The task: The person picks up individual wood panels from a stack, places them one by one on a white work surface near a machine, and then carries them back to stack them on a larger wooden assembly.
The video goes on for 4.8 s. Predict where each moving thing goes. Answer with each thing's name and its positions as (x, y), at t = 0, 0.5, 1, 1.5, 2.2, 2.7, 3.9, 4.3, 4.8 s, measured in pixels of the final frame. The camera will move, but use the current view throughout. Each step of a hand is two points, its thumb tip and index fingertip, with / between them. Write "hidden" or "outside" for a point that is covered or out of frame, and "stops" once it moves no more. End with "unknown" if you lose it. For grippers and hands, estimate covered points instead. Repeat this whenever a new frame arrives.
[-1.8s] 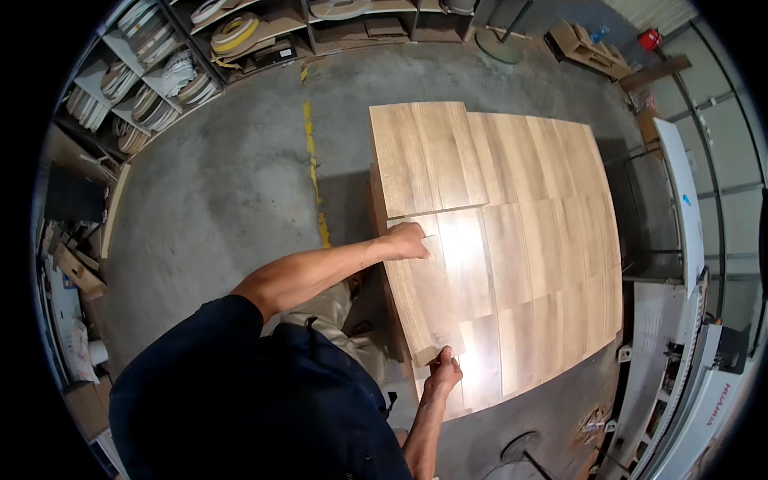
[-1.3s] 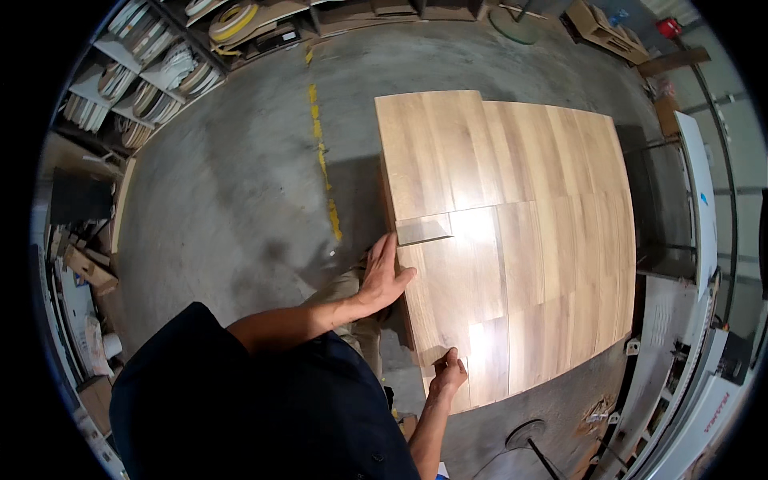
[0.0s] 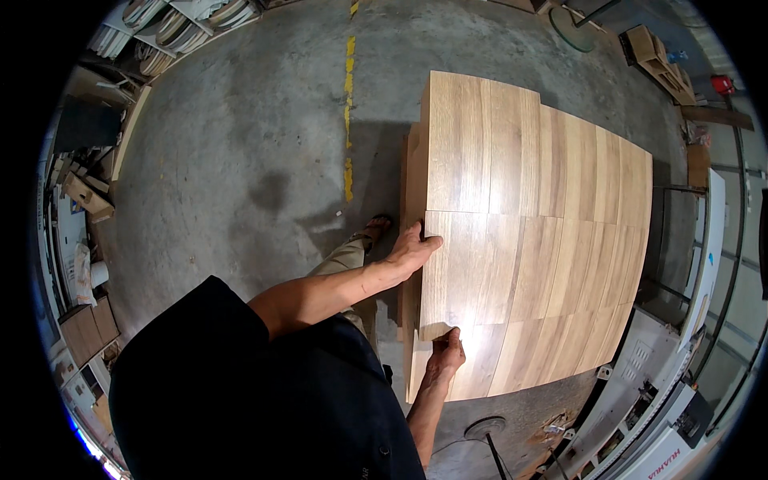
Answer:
bundle of light wood panels: (446, 270) (451, 271) (453, 286) (467, 285) (467, 285) (467, 285) hidden hidden hidden
left hand: (439, 238)/(428, 227) (441, 241)/(430, 230) (431, 244)/(429, 240) (410, 286)/(423, 285) (417, 287)/(433, 278) (356, 309)/(359, 294) (625, 387)/(625, 381) (651, 353)/(650, 348) (687, 326)/(685, 322)
right hand: (457, 329)/(451, 333) (457, 331)/(450, 334) (446, 339)/(438, 336) (432, 417)/(431, 407) (430, 454)/(428, 448) (465, 460)/(464, 457) (584, 423)/(582, 419) (655, 382)/(653, 379) (695, 348)/(692, 340)

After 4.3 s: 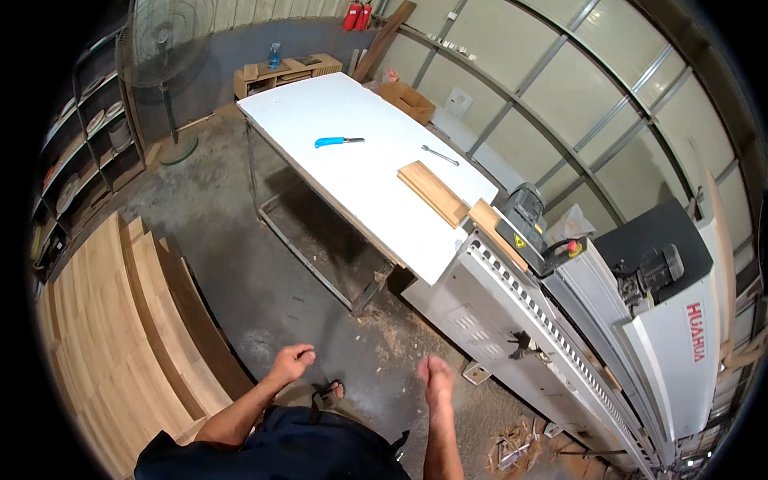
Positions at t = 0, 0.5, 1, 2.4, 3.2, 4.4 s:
bundle of light wood panels: (433, 193) (433, 193) (433, 193) (422, 206) (415, 203) (413, 207)
light wood panel: (496, 232) (494, 235) (452, 210) (425, 202) hidden hidden
left hand: (311, 356)/(312, 350) (366, 250)/(367, 249) (420, 208)/(417, 210) (393, 187)/(392, 187) (392, 179)/(392, 171) (383, 182)/(377, 183)
right hand: (433, 359)/(429, 358) (483, 235)/(466, 234) (417, 220)/(411, 217) (441, 245)/(441, 252) (464, 238)/(455, 240) (444, 241)/(444, 246)

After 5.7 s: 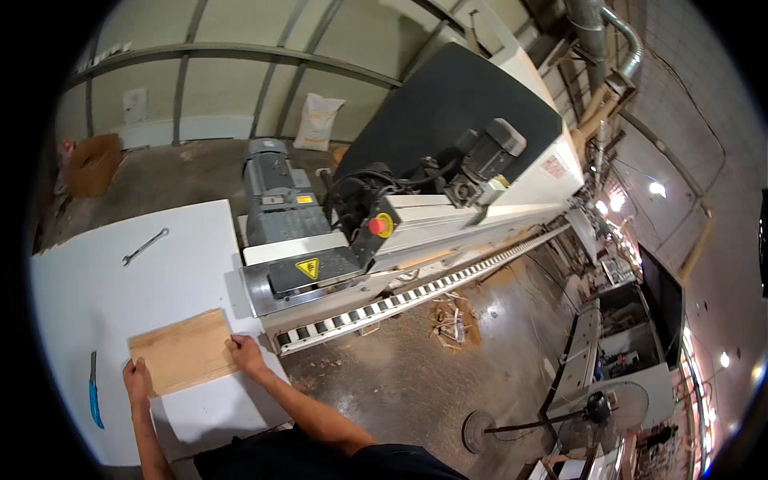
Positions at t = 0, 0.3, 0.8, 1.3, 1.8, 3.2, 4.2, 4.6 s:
light wood panel: hidden hidden (345, 275) (345, 275) (260, 286) (177, 356) hidden hidden
left hand: (139, 360)/(144, 359) (154, 354)/(140, 331) (171, 353)/(148, 330) (226, 325)/(213, 313) (229, 305)/(230, 308) (197, 356)/(172, 330) (149, 375)/(136, 358) (149, 389)/(121, 365)
right hand: (226, 340)/(231, 344) (182, 352)/(188, 322) (215, 345)/(231, 318) (255, 330)/(249, 333) (250, 358)/(247, 352) (215, 330)/(229, 310) (221, 342)/(222, 321) (223, 357)/(226, 323)

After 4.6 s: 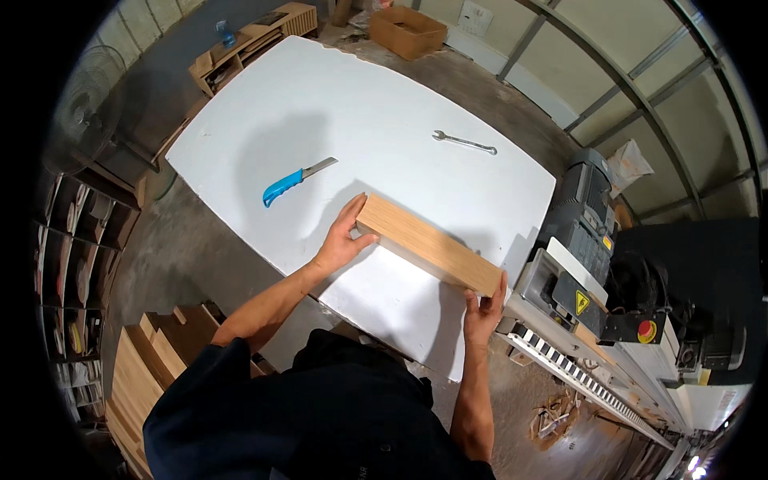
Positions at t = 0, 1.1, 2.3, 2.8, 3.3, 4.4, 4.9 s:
bundle of light wood panels: (430, 246) (378, 301) outside outside outside outside outside
left hand: (374, 238)/(368, 197) (325, 318)/(310, 286) outside outside outside outside outside
right hand: (467, 290)/(497, 273) (455, 308)/(456, 296) outside outside outside outside outside

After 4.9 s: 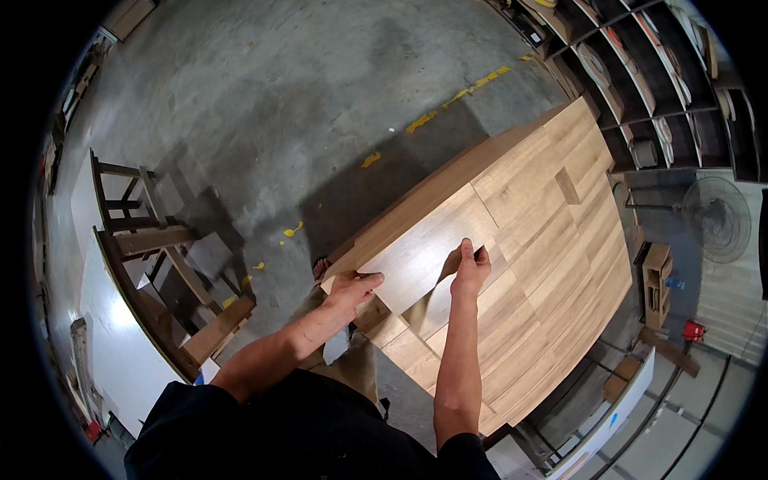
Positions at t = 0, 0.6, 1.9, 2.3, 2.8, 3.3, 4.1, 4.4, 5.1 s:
bundle of light wood panels: (427, 250) (432, 252) (430, 246) (438, 222) (438, 222) hidden hidden hidden hidden
left hand: (380, 275)/(372, 274) (378, 277)/(377, 279) (365, 247)/(354, 221) (383, 361)/(382, 345) (462, 440)/(464, 433) (513, 440)/(510, 438) (565, 451)/(566, 447) (578, 455)/(581, 454) (556, 479)/(553, 477)
right hand: (465, 240)/(468, 241) (471, 245)/(474, 244) (432, 303)/(440, 297) (444, 418)/(445, 409) (455, 470)/(455, 466) (497, 477)/(495, 473) (553, 471)/(552, 468) (570, 466)/(570, 467) outside

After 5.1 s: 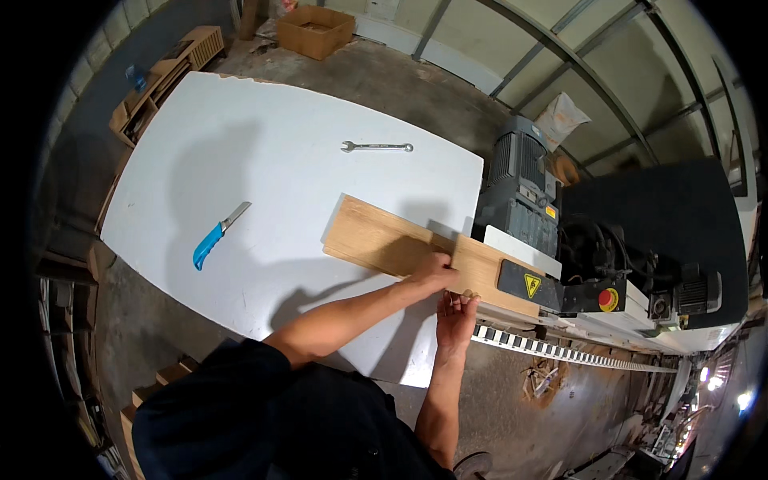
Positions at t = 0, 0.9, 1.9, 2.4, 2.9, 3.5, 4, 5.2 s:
bundle of light wood panels: (384, 239) (389, 245) (368, 238) (369, 236) (372, 241) (374, 251) (367, 250) (367, 253)
light wood panel: (492, 277) (393, 243) (374, 236) (366, 232) (363, 234) hidden hidden hidden
light wood panel: hidden hidden hidden hidden (546, 295) (546, 295) (494, 270) (369, 249)
left hand: (457, 275)/(452, 275) (379, 246)/(380, 216) (364, 239)/(358, 207) (379, 242)/(373, 209) (374, 240)/(368, 206) (343, 232)/(321, 207) (422, 268)/(418, 253) unknown
right hand: (479, 299)/(463, 290) (376, 251)/(397, 229) (396, 255)/(422, 238) (430, 256)/(441, 247) (423, 267)/(453, 261) (414, 270)/(435, 262) (461, 274)/(450, 266) (422, 259)/(450, 251)

